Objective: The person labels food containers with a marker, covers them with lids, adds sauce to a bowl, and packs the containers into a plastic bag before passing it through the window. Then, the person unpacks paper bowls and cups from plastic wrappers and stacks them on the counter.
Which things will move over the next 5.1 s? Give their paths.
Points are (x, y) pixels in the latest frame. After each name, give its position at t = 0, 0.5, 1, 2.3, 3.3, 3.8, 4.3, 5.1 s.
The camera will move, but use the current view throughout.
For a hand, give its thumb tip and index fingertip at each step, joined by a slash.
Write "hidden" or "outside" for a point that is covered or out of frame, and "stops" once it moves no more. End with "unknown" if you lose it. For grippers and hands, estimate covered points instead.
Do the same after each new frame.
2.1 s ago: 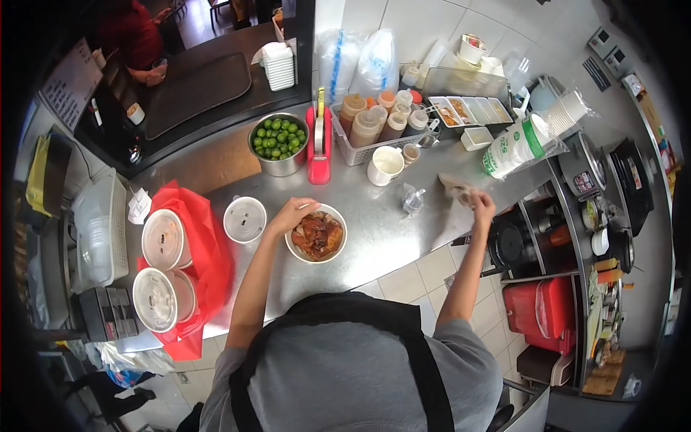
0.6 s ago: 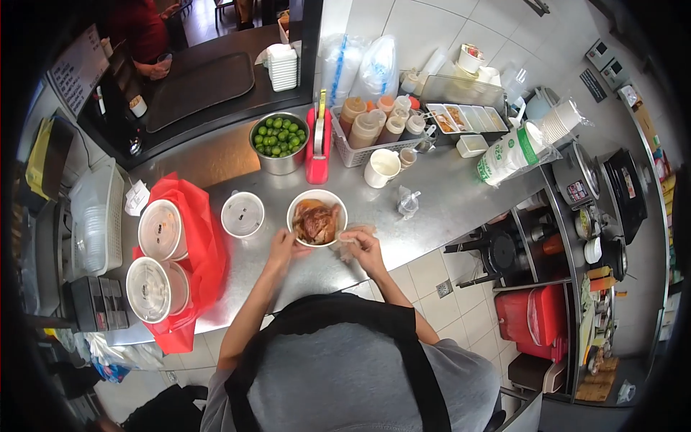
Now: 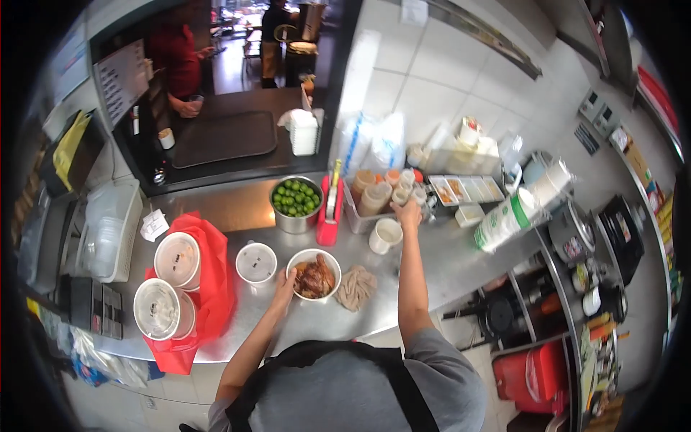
squeeze bottle of brown sauce: (401, 195) (408, 185) (350, 237) (350, 260) (379, 218) (397, 199) stops
squeeze bottle of dark soy sauce: (419, 198) (419, 198) (419, 198) (419, 198) (419, 198) (420, 198) (420, 198) (410, 213)
left hand: (293, 271)/(288, 269) (293, 261)/(297, 258) (287, 258)/(296, 257) (287, 258)/(297, 258) (287, 258)/(299, 259) (287, 259)/(299, 260) (288, 258)/(298, 258) (299, 260)/(304, 256)
right hand: (391, 207)/(408, 202) (408, 180)/(420, 174) (344, 238)/(354, 214) (346, 262)/(346, 259) (371, 221)/(381, 199) (389, 202)/(407, 193) (411, 201)/(429, 193) (404, 206)/(417, 191)

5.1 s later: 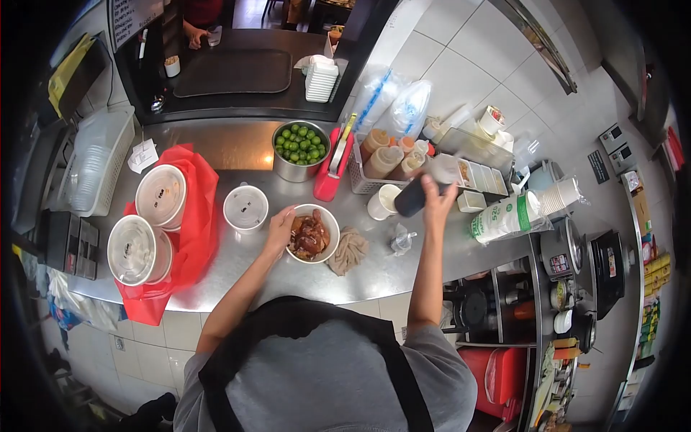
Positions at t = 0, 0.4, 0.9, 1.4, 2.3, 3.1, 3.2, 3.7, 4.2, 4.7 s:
squeeze bottle of dark soy sauce: (425, 186) (353, 239) (349, 235) (356, 224) (369, 229) (397, 212) (424, 191) (433, 172) (423, 173) (423, 173)
left hand: (293, 211)/(299, 208) (295, 210)/(303, 206) (297, 212)/(304, 207) (297, 213)/(304, 207) (286, 216)/(292, 212) (284, 217)/(290, 214) (284, 217)/(290, 215) (282, 217)/(289, 214) (285, 215)/(288, 214) (310, 216)/(307, 214)
right hand: (423, 177)/(439, 165) (341, 252)/(344, 227) (337, 232)/(336, 224) (346, 226)/(345, 218) (353, 245)/(354, 230) (387, 212)/(396, 195) (410, 186)/(428, 172) (420, 171)/(442, 169) (370, 227)/(369, 224) (320, 222)/(322, 218)

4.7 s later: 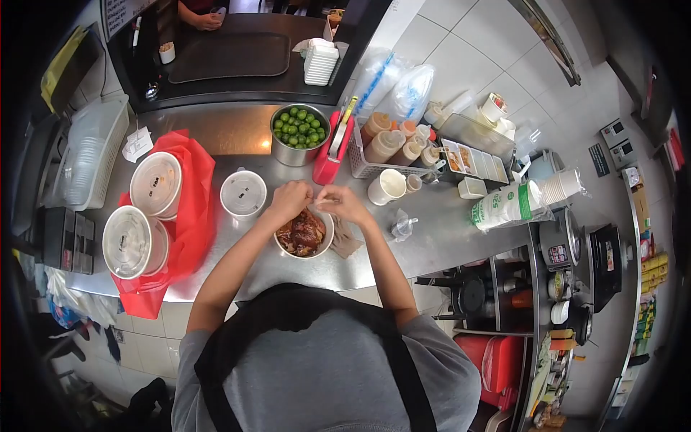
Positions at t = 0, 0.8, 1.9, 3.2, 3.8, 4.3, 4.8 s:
white paper bowl of chicken: (303, 230) (317, 213) (327, 202) (324, 204) (327, 205) (332, 207) (325, 205)
left hand: (310, 201)/(306, 200) (290, 215)/(282, 207) (90, 125)/(93, 113) (77, 98)/(75, 93) (81, 119)/(79, 116) (84, 118)/(82, 112) (80, 110)/(81, 98)
right hand: (320, 207)/(322, 203) (339, 238)/(341, 233) (332, 228)/(343, 215) (325, 229)/(341, 213) (326, 229)/(342, 218) (331, 231)/(346, 221) (326, 230)/(341, 215)

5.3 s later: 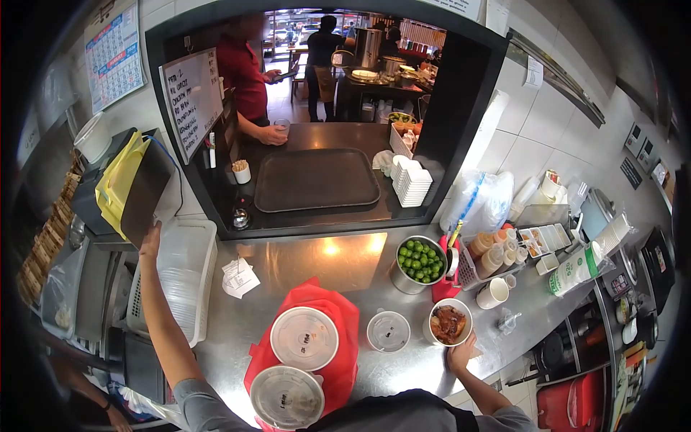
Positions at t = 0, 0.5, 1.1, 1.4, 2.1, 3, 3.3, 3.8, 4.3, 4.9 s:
white paper bowl of chicken: (449, 323) (450, 322) (448, 322) (452, 324) (452, 324) (455, 335) (453, 345) (458, 347) stops
clear round plastic lid: hidden hidden (168, 245) (249, 307) (508, 293) (465, 333) (460, 343) stops
left hand: (155, 229)/(154, 225) (161, 235)/(150, 217) (174, 264)/(175, 240) (250, 352)/(248, 320) (464, 353)/(482, 334) (435, 319)/(431, 314) (434, 324)/(430, 322) (433, 325)/(431, 320) (453, 283)/(457, 291) (456, 291)/(452, 292)
right hand: (454, 342)/(466, 328) (454, 343)/(466, 329) (456, 340)/(467, 326) (477, 329)/(481, 322) (491, 284)/(486, 273) (468, 314)/(473, 305) (461, 321)/(469, 313) (463, 296)/(470, 288) (476, 325)/(489, 316) (472, 370)/(475, 366)

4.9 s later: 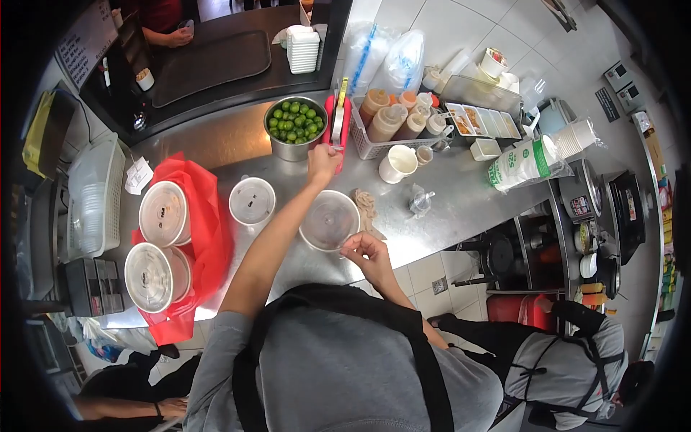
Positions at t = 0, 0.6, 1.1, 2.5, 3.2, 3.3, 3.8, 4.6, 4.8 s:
white paper bowl of chicken: (329, 221) (329, 221) (317, 246) (258, 198) (269, 223) (282, 243) (283, 231) (275, 248) (275, 248)
clear round plastic lid: (329, 220) (329, 220) (317, 244) (257, 196) (268, 220) (281, 242) (282, 230) (275, 247) (275, 247)
yellow marker: (342, 92) (342, 92) (342, 92) (345, 85) (369, 99) (374, 113) (349, 150) (336, 231) (343, 227)
black marker cap: hidden hidden hidden hidden hidden hidden (330, 175) (313, 265) (319, 261)
left hand: (337, 155)/(334, 156) (318, 187)/(312, 174) (284, 238)/(276, 226) (226, 195)/(232, 183) (239, 222)/(242, 207) (249, 234)/(254, 220) (257, 229)/(261, 217) (314, 263)/(312, 289) (320, 260)/(315, 285)
right hand: (343, 253)/(346, 248) (355, 262)/(349, 259) (346, 246)/(347, 252) (323, 90)/(333, 81) (368, 101)/(366, 86) (373, 115)/(371, 100) (356, 157)/(346, 141) (329, 202)/(331, 241) (338, 194)/(345, 230)

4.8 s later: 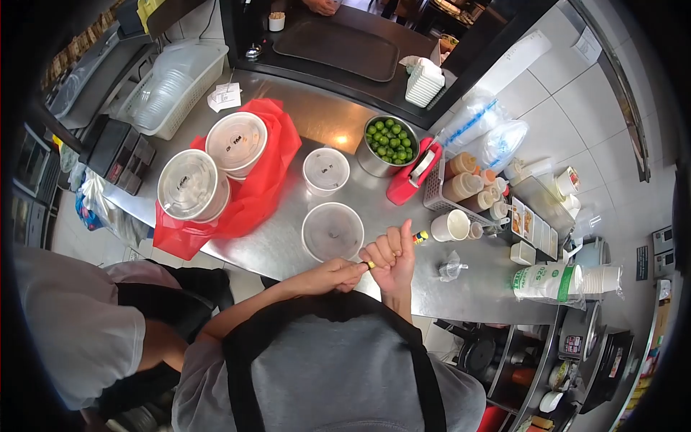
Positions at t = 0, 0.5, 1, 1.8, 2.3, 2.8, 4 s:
yellow marker: (394, 251) (471, 246) (363, 224) (365, 221) (363, 220) (359, 224) (368, 218)
black marker cap: (363, 267) (288, 216) (299, 228) stops
left hand: (364, 266)/(344, 285) (303, 229)/(294, 230) (319, 248)/(306, 234) stops
right hand: (410, 221)/(400, 254) (508, 236)/(482, 230) (335, 224)/(345, 229) (341, 222)/(350, 230) (343, 222)/(352, 229) (338, 227)/(349, 233) (349, 222)/(357, 227)

